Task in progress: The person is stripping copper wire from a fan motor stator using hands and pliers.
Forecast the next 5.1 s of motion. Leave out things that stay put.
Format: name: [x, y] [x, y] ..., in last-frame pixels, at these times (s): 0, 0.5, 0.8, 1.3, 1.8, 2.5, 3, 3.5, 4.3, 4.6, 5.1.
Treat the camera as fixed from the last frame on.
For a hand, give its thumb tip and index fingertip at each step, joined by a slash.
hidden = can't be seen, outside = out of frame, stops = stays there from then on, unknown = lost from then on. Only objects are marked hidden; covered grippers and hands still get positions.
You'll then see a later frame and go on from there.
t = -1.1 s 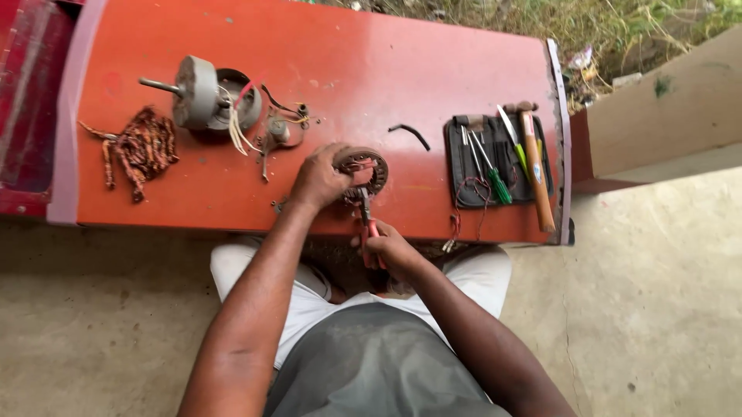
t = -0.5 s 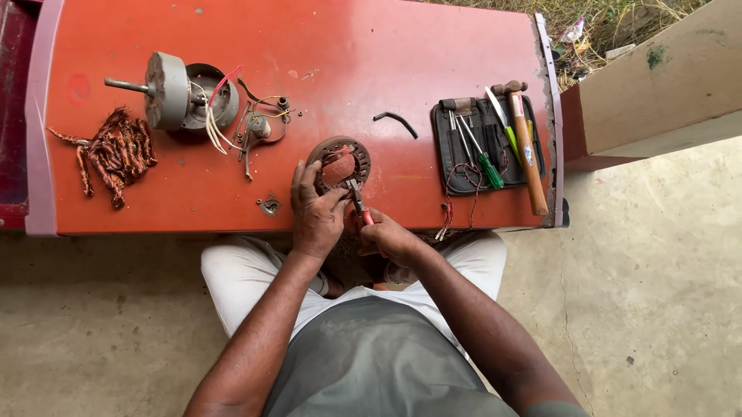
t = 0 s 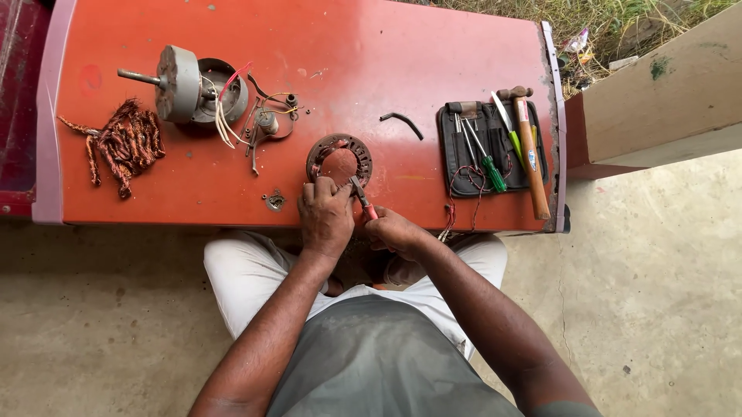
round motor stator with copper windings: [340, 166] [337, 165] [345, 164] [358, 173] [363, 172] stops
red-handled pliers: [368, 208] [362, 206] [367, 209] [368, 222] [374, 223] [375, 230] [377, 224] [381, 225] [381, 223] [376, 231] [376, 220]
left hand: [351, 198]/[351, 191] [349, 190]/[345, 186] [348, 196]/[347, 189] [345, 203]/[353, 201] [362, 209]/[362, 201] stops
right hand: [366, 231]/[356, 226] [361, 227]/[364, 226] [361, 231]/[360, 228] [368, 246]/[366, 244] [373, 246]/[365, 237] [375, 249]/[366, 247] [372, 241]/[366, 236] [380, 246]/[371, 235] [365, 234]/[371, 241] [368, 248]/[356, 244] [372, 246]/[365, 234]

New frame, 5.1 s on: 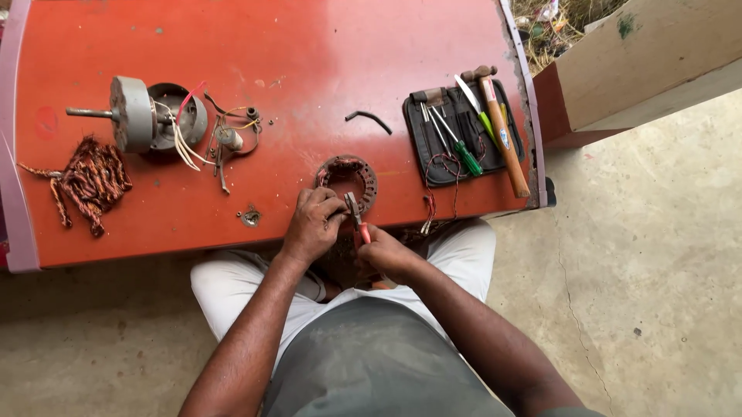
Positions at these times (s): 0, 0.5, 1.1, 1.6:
red-handled pliers: [361, 228] [374, 240] [428, 161] [428, 164]
right hand: [360, 254]/[353, 242] [377, 272]/[365, 260] [420, 182]/[436, 156] [354, 226]/[356, 215]

